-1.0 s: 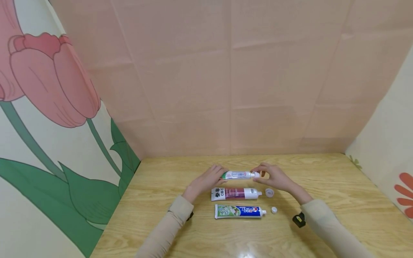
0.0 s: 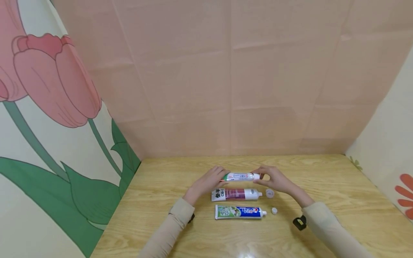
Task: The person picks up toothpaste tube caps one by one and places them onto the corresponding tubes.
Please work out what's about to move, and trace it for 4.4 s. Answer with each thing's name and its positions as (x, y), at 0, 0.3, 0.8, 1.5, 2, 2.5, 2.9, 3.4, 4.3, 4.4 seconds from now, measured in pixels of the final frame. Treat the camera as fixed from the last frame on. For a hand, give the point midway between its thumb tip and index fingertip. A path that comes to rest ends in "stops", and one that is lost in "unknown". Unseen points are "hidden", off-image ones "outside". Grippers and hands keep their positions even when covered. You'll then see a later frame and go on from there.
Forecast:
right hand: (260, 179) (261, 178) (261, 176) (262, 176) (262, 177) (262, 177) (263, 175) (264, 171) (264, 179) (265, 180)

